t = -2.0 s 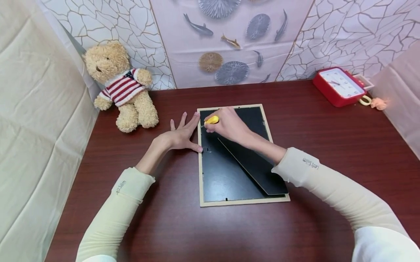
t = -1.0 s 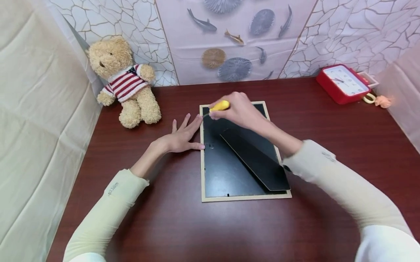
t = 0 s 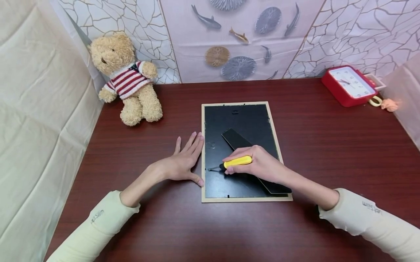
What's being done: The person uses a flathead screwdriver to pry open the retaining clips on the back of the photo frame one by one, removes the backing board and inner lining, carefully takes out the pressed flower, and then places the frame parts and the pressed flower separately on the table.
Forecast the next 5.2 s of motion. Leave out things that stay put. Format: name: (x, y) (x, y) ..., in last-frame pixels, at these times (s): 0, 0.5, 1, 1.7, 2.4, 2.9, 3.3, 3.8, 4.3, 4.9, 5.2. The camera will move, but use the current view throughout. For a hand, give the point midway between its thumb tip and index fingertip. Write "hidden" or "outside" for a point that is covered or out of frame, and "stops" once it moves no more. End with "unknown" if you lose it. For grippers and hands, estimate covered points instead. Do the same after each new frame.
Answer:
yellow-handled screwdriver: (231, 164) (228, 162) (215, 157) (223, 160) (203, 156) (251, 105) (270, 99) (281, 104) (297, 117) (301, 139) (304, 152)
light wooden photo frame: (241, 150) (241, 150) (241, 150) (241, 151) (241, 151) (242, 151) (242, 150) (244, 153) (241, 149) (241, 140) (242, 140)
black backing board with stand: (241, 148) (241, 148) (241, 148) (242, 149) (242, 149) (242, 151) (242, 150) (244, 153) (241, 149) (241, 140) (242, 140)
right hand: (229, 166) (225, 165) (214, 165) (220, 165) (210, 167) (245, 111) (269, 104) (281, 109) (297, 122) (305, 145) (310, 159)

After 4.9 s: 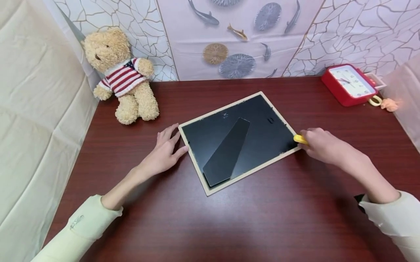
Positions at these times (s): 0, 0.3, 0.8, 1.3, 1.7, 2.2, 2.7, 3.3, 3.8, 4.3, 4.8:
yellow-handled screwdriver: (300, 139) (302, 152) (308, 146) (280, 136) (232, 121) (213, 117) (213, 117) (207, 113) (201, 111) (194, 108) (196, 108)
left hand: (191, 139) (199, 131) (203, 132) stops
right hand: (304, 145) (308, 159) (303, 159) (265, 142) (228, 126) (214, 121) (214, 120) (208, 119) (203, 119) (199, 116) (200, 114)

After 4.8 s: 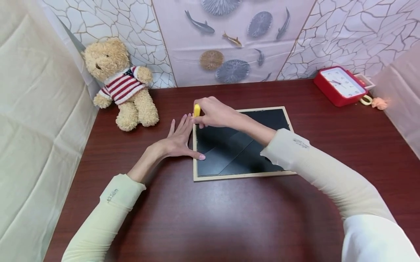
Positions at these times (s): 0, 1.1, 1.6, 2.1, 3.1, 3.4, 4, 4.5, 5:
yellow-handled screwdriver: (197, 111) hidden hidden (385, 136) stops
light wooden photo frame: (245, 143) (246, 142) (246, 142) (246, 142) (241, 150) (239, 155) (239, 153) (237, 150) (236, 150)
black backing board with stand: (245, 143) (246, 142) (246, 142) (246, 142) (241, 150) (239, 155) (239, 153) (237, 150) (236, 150)
left hand: (204, 135) (203, 136) (203, 135) (203, 135) (195, 141) (195, 157) (203, 177) (204, 168) (204, 154)

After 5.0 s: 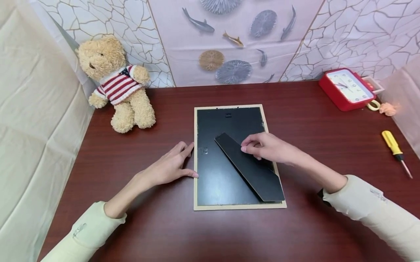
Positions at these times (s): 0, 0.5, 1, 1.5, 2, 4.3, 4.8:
black backing board with stand: (235, 156) (235, 155) (235, 153) (233, 151) (228, 152) (345, 160) (354, 159)
left hand: (202, 158) (201, 151) (202, 150) (203, 147) (199, 146) (317, 146) (330, 148)
right hand: (246, 148) (242, 147) (243, 145) (244, 142) (255, 134) unknown

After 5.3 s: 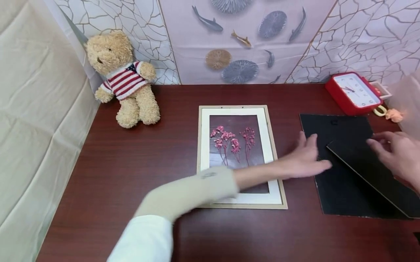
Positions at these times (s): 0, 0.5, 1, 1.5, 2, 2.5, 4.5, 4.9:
dark pink pressed flower sprig: (249, 140) (249, 140) (249, 140) (250, 139) (244, 137) (248, 130) (317, 93) (316, 93)
left hand: (321, 144) (207, 124) (206, 140) stops
right hand: (372, 142) (261, 166) (254, 164) (260, 161) (260, 154) (264, 147) (324, 107) (325, 105)

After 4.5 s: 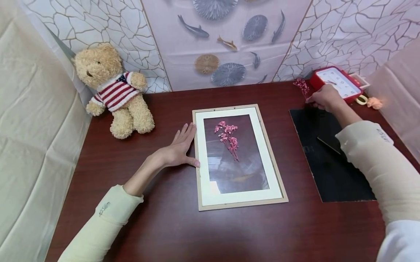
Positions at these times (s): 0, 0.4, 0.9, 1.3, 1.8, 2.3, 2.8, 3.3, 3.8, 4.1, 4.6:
large bright pink pressed flower sprig: (226, 132) (226, 132) (226, 132) (226, 132) (225, 132) (224, 132) (224, 131) (229, 126) (243, 116) (257, 106) (282, 95)
right hand: (311, 101) (312, 99) (300, 100) (265, 122) (243, 160) (244, 160) (243, 159) (247, 152) (259, 140) (273, 133) (295, 115)

